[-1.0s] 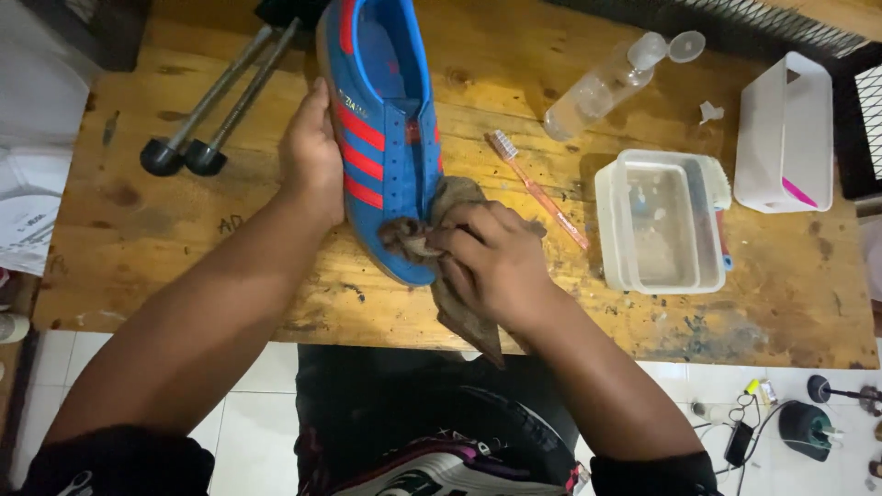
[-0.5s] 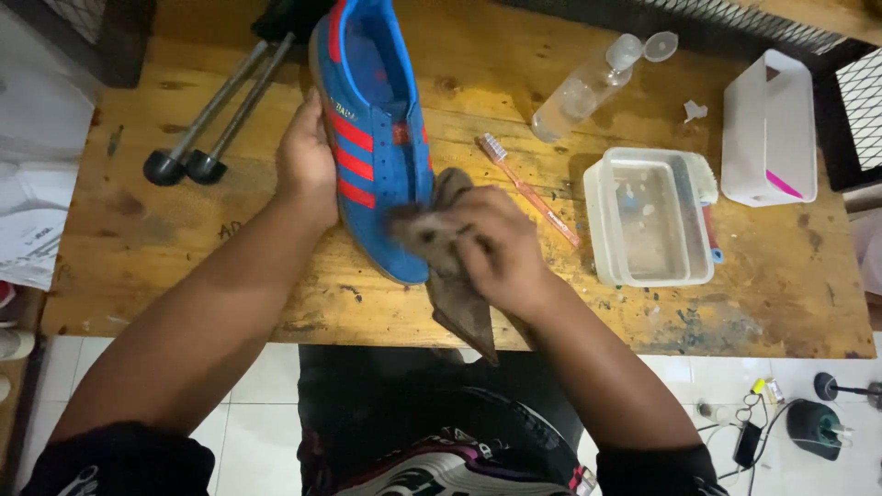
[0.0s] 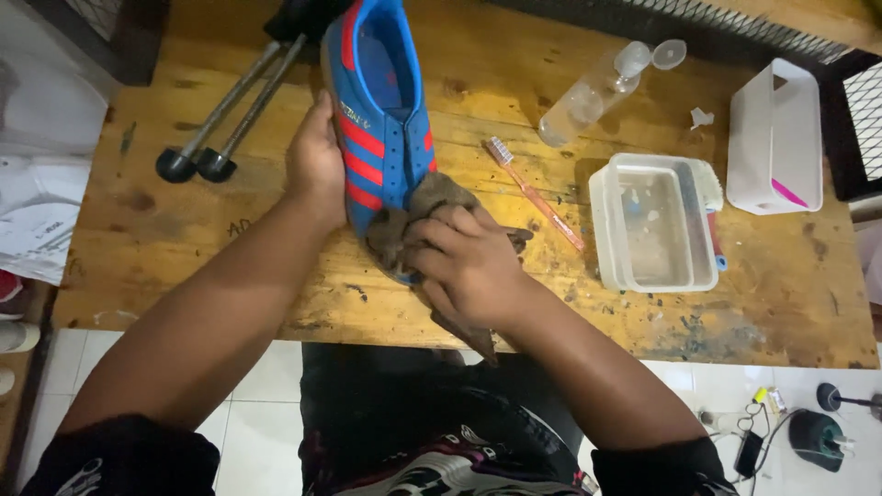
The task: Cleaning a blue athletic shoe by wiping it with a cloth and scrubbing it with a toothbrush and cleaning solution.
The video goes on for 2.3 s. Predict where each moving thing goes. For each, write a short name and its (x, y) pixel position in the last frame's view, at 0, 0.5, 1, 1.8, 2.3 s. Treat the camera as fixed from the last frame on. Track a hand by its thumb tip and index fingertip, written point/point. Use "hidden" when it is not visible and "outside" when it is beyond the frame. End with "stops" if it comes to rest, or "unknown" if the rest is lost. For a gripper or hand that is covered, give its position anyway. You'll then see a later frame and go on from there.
right hand: (423, 267)/(409, 258) (425, 269)/(403, 263) (491, 247)/(454, 236) (430, 275)/(405, 266) (435, 292)/(407, 289)

